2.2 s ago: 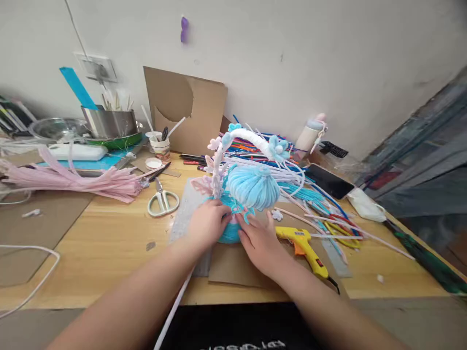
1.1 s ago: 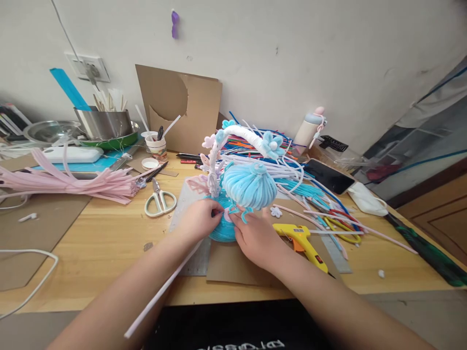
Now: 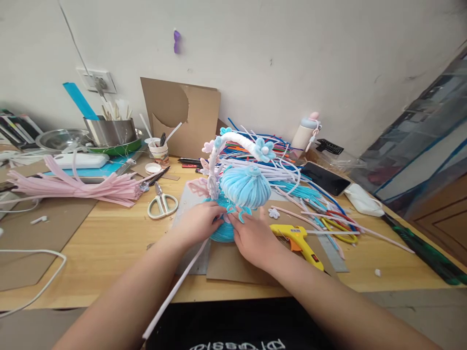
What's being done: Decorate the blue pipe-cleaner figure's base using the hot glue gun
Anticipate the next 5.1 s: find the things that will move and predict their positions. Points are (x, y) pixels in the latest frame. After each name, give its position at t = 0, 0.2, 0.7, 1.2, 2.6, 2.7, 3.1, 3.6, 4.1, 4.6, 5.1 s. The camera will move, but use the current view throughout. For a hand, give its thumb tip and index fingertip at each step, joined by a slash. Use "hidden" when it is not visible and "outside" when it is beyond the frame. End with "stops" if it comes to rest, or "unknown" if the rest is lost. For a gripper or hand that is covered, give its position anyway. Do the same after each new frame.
yellow hot glue gun: (296, 238) (296, 238) (296, 238) (296, 238) (296, 238) (296, 238) (296, 236) (329, 231) (299, 250) (251, 221) (246, 220)
pale pink pipe cleaner: (177, 285) (175, 284) (181, 275) (190, 265) (186, 270) (189, 269) (183, 276) (185, 275) (188, 284) (185, 288) (184, 291)
right hand: (236, 227)/(226, 215) (236, 228)/(225, 216) (234, 227)/(227, 216) (233, 228)/(227, 220) (243, 269)/(234, 236) (245, 273)/(234, 242) (304, 246)/(314, 257) (313, 250)/(311, 248) (284, 257)/(283, 257) (243, 227)/(241, 221) (240, 224)/(241, 224)

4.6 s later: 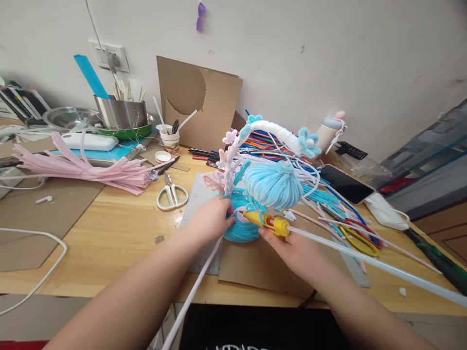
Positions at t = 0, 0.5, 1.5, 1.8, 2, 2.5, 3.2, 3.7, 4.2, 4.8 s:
yellow hot glue gun: (270, 223) (263, 220) (265, 226) (270, 231) (274, 233) (271, 232) (283, 232) (288, 227) (287, 219) (289, 225)
pale pink pipe cleaner: (195, 287) (194, 290) (193, 292) (192, 292) (192, 292) (193, 288) (199, 273) (198, 272) (199, 269) (198, 273)
right hand: (262, 228)/(258, 222) (258, 225)/(256, 225) (259, 229)/(259, 229) (262, 234)/(259, 232) (266, 238)/(262, 238) (264, 238)/(261, 236) (276, 236)/(270, 238) (279, 232)/(272, 230) (276, 221)/(269, 219) (278, 230)/(270, 227)

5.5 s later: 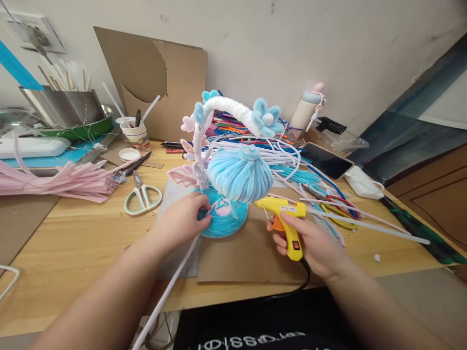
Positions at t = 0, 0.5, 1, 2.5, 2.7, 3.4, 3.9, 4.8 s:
yellow hot glue gun: (286, 215) (294, 223) (294, 228) stops
pale pink pipe cleaner: (169, 287) (166, 290) (164, 293) (233, 279) (240, 275) (260, 247) (257, 219) (259, 212)
left hand: (210, 216)/(206, 216) (209, 216)/(206, 216) (209, 216)/(205, 216) (210, 211)/(209, 213) (211, 212)/(211, 214) (217, 210)/(212, 213) (222, 210)/(218, 216) (215, 213)/(219, 215)
right hand: (279, 213)/(271, 221) (290, 223)/(313, 239) (305, 247)/(299, 223) (226, 266)/(211, 263) (232, 266)/(217, 263) (257, 242)/(248, 244) (263, 217)/(254, 222) (262, 209)/(251, 215)

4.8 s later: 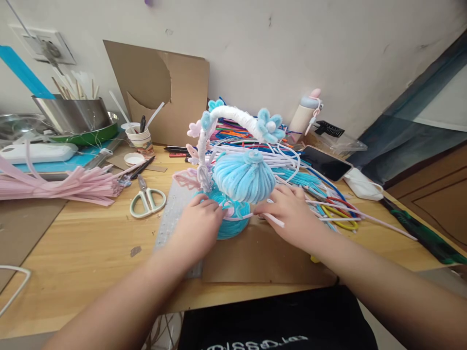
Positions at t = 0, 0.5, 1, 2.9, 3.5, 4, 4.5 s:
pale pink pipe cleaner: (261, 213) (240, 213) (233, 216) (234, 204) (226, 207) stops
left hand: (219, 215)/(223, 216) (220, 227)/(224, 220) (223, 226)/(225, 227) (220, 225)/(235, 213) (207, 227)/(232, 218) (196, 226)/(223, 212) (205, 225)/(224, 216)
right hand: (264, 211)/(254, 216) (253, 193)/(247, 198) (241, 213)/(243, 216) unknown

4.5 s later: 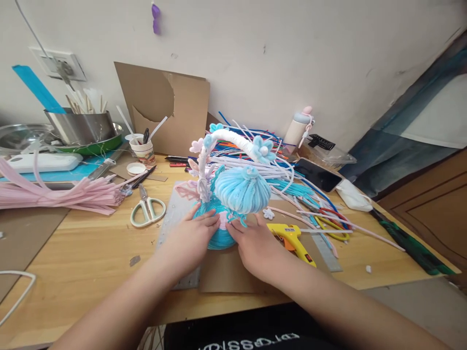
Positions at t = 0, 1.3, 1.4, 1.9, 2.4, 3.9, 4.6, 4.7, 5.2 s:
yellow hot glue gun: (290, 236) (290, 236) (290, 236) (290, 236) (285, 237) (268, 193) (349, 231) (324, 246) (254, 220)
pale pink pipe cleaner: (223, 221) (228, 222) (232, 222) (231, 224) (229, 210) (248, 217) (248, 208) (241, 205) (221, 219)
blue pipe-cleaner figure: (232, 192) (231, 193) (230, 193) (231, 193) (215, 190) (225, 195) (217, 196) stops
left hand: (204, 236)/(222, 227) (215, 238)/(231, 226) (224, 241)/(234, 224) (233, 245)/(237, 225) (214, 243)/(225, 220) (216, 244)/(223, 222) stops
right hand: (241, 241)/(226, 225) (240, 234)/(231, 234) (242, 232)/(232, 233) (285, 255)/(277, 256) (285, 248)/(297, 262) (264, 197)/(258, 205) (327, 237)/(320, 228) (310, 260)/(302, 248) (243, 228)/(246, 235)

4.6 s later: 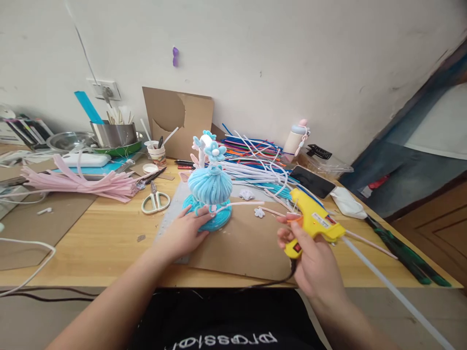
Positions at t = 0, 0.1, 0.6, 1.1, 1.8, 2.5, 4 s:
yellow hot glue gun: (312, 220) (291, 231) (240, 212) (234, 204) (233, 205) (239, 202) (240, 206)
pale pink pipe cleaner: (237, 203) (231, 200) (214, 211) (217, 209) (215, 208) (216, 209) (212, 209)
right hand: (290, 221)/(290, 217) (275, 239)/(273, 233) (229, 217)/(233, 224) (222, 199)/(228, 210) (218, 200)/(227, 210) (226, 201)/(234, 210) (232, 210)/(240, 220)

